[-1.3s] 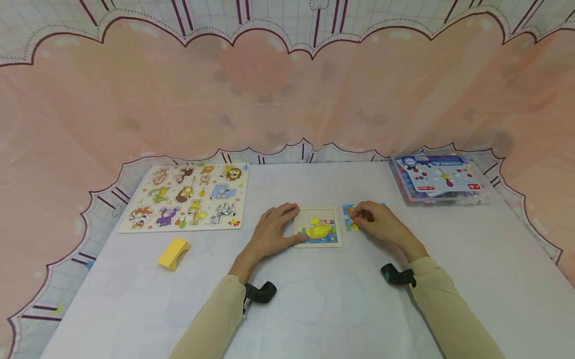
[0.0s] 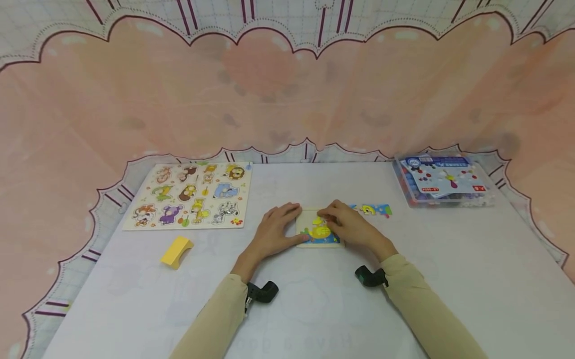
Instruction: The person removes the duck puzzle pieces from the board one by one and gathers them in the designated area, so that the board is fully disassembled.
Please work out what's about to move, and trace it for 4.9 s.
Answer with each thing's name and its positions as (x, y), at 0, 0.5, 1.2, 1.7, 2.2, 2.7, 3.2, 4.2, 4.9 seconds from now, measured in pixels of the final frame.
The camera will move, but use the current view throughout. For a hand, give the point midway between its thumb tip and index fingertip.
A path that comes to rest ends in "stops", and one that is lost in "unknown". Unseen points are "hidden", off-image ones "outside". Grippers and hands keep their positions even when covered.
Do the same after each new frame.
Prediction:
yellow cross-shaped puzzle piece: (320, 226) (320, 227) (320, 226) (326, 223) (336, 223) (346, 223) (356, 222) (370, 227) (371, 226)
right hand: (315, 218) (315, 220) (315, 218) (322, 215) (333, 213) (341, 213) (351, 213) (364, 217) (364, 218)

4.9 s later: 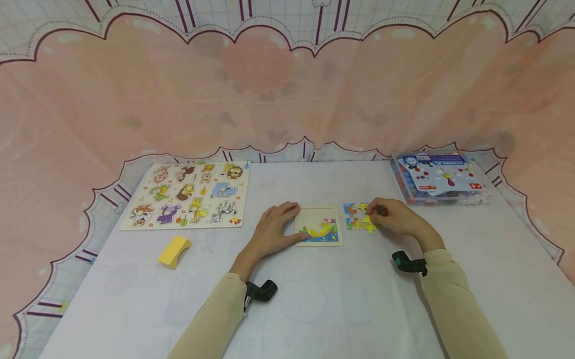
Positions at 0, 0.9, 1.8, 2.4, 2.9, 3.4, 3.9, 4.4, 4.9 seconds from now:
puzzle edge piece with pink detail and duck tail: (330, 224) (330, 224) (330, 224) (332, 223) (342, 222) (357, 218) (371, 217) (383, 220) (389, 223)
right hand: (362, 216) (330, 221) (326, 222) (329, 221) (339, 218) (351, 214) (362, 213) (373, 215) (380, 218)

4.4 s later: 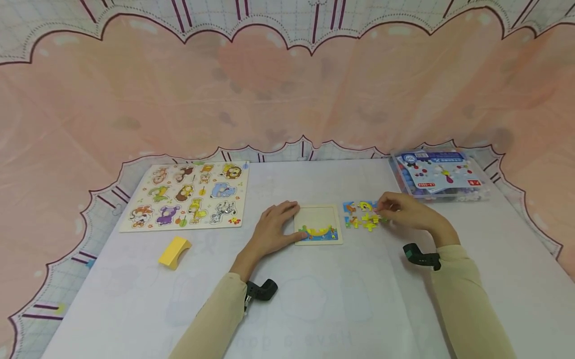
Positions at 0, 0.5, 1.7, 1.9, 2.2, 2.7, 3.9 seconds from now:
right hand: (372, 213) (379, 216) (379, 218) (379, 218) (368, 213) (342, 215) (305, 233)

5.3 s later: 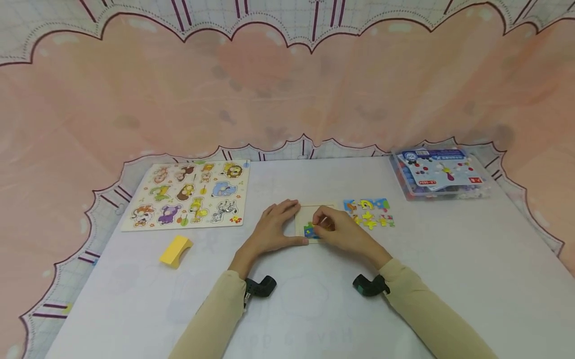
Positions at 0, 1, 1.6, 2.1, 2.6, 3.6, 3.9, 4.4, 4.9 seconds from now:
blue puzzle corner piece with green plant: (311, 231) (337, 226) (349, 229) (356, 236) stops
right hand: (307, 227) (334, 223) (345, 226) (352, 231) (354, 236) (352, 230) (346, 228) (321, 229) (314, 232)

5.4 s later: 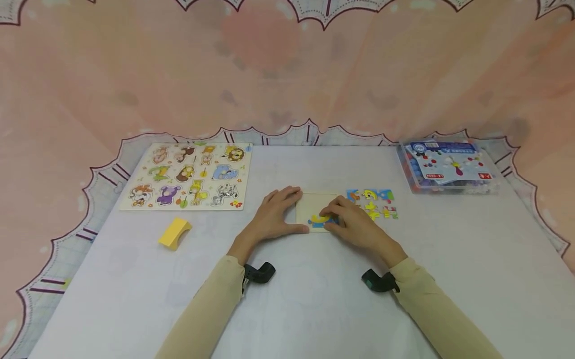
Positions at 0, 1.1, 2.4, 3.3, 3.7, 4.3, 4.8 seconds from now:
puzzle edge piece with yellow duck belly and blue water: (319, 222) (319, 222) (339, 223) (361, 220) (368, 226) (376, 228) (378, 231)
right hand: (316, 222) (317, 220) (338, 217) (357, 219) (363, 221) (371, 224) (372, 226)

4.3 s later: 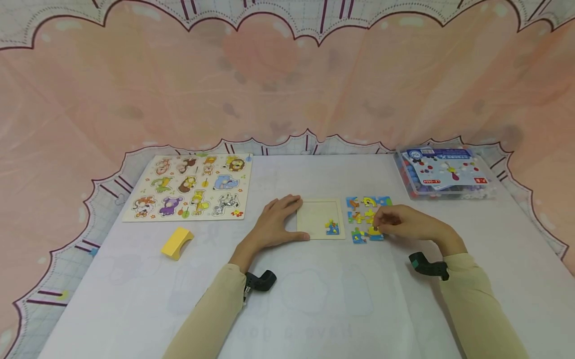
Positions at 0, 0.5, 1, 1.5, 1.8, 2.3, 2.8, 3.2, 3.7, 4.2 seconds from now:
right hand: (370, 229) (372, 231) (370, 233) (352, 221) (335, 219) (326, 226) (326, 226) (326, 223) (327, 222) (337, 219)

